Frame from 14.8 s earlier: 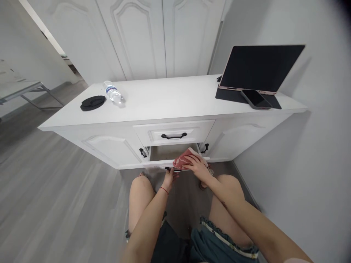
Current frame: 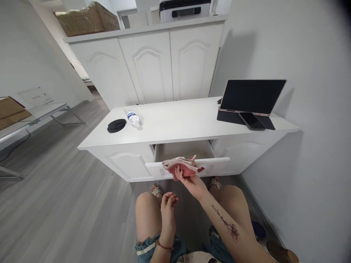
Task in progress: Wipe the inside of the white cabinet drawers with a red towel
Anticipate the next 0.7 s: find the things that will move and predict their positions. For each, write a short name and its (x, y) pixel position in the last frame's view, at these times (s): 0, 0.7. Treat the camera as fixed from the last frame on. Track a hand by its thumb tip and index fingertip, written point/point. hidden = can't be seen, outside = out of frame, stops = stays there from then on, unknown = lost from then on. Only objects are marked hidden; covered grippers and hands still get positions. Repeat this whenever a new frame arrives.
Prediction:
red patterned towel: (183, 167) (229, 169)
left hand: (174, 194)/(172, 195) (186, 172)/(183, 176)
right hand: (184, 169)/(179, 163) (225, 169)/(219, 163)

